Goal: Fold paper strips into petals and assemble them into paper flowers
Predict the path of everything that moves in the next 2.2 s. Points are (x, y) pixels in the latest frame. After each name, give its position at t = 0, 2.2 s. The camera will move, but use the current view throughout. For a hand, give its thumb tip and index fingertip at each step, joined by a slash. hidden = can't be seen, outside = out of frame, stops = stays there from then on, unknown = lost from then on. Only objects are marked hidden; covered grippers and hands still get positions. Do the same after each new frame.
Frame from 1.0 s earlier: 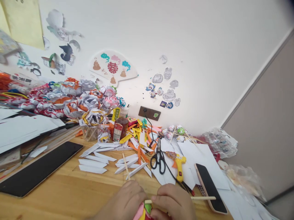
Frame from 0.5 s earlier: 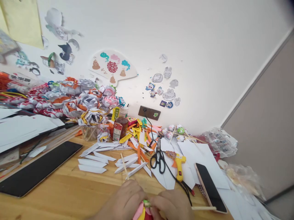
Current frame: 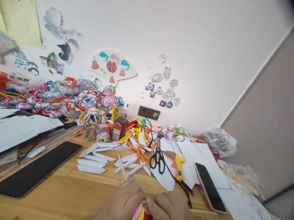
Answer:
wooden skewer: (194, 211) (188, 198)

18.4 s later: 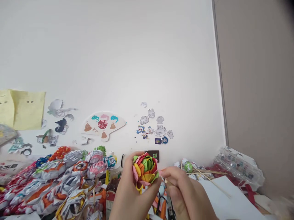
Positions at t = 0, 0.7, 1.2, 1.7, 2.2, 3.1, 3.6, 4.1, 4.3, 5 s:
wooden skewer: hidden (209, 210) (212, 215) (209, 210) (210, 202) (201, 188) (199, 187) (200, 188) (201, 190) (218, 193)
left hand: (155, 176)/(144, 156) (157, 182)/(151, 160) (159, 179)/(155, 161) (159, 177)/(153, 162) (160, 181)/(155, 162) (150, 174)/(150, 165) (152, 175)/(151, 165) (151, 170)/(151, 169) (151, 169)/(151, 167) (152, 171)/(141, 154)

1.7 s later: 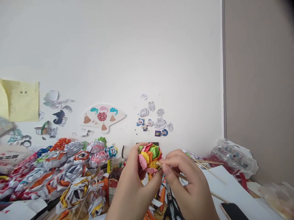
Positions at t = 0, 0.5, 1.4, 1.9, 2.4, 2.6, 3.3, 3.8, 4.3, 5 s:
wooden skewer: (213, 194) (214, 187) (205, 174) (204, 173) (204, 175) (205, 176) (223, 178) (215, 184) (210, 178) (218, 188)
left hand: (162, 164)/(156, 151) (163, 168)/(157, 150) (153, 161)/(153, 153) (155, 163)/(154, 153) (154, 158)/(154, 157) (155, 157)/(153, 156) (155, 159)/(143, 143) (161, 167)/(155, 151) (158, 170)/(148, 153) (160, 171)/(151, 154)
right hand: (166, 165)/(161, 173) (164, 167)/(166, 176) (164, 168)/(160, 174) (164, 166)/(161, 175) (164, 167)/(158, 170) (164, 170)/(156, 168) (177, 171)/(167, 167) (167, 170)/(156, 166) (166, 175)/(152, 173) (168, 171)/(160, 171)

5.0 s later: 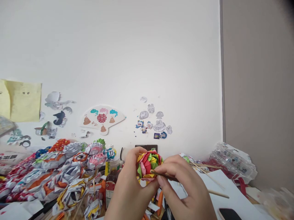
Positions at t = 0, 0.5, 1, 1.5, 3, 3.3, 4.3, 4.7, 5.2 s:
multicolored paper flower on a stick: (148, 165) (149, 166) (149, 166) (147, 165) (153, 170) stops
wooden skewer: (211, 192) (209, 181) (217, 182) (220, 213) (224, 193) (222, 194) (215, 181) (213, 181) (207, 171)
left hand: (157, 174)/(148, 156) (157, 174)/(151, 159) (160, 173)/(150, 156) (157, 166)/(145, 153) (155, 168)/(160, 165) (154, 170)/(156, 172) (154, 169)/(155, 173) (158, 170)/(157, 167) (157, 169)/(155, 172)
right hand: (163, 174)/(156, 173) (163, 178)/(155, 175) (173, 179)/(163, 173) (171, 167)/(163, 162) (171, 177)/(164, 180) (169, 179)/(160, 177) (173, 180)/(160, 183) (169, 177)/(159, 177) (170, 176)/(159, 181)

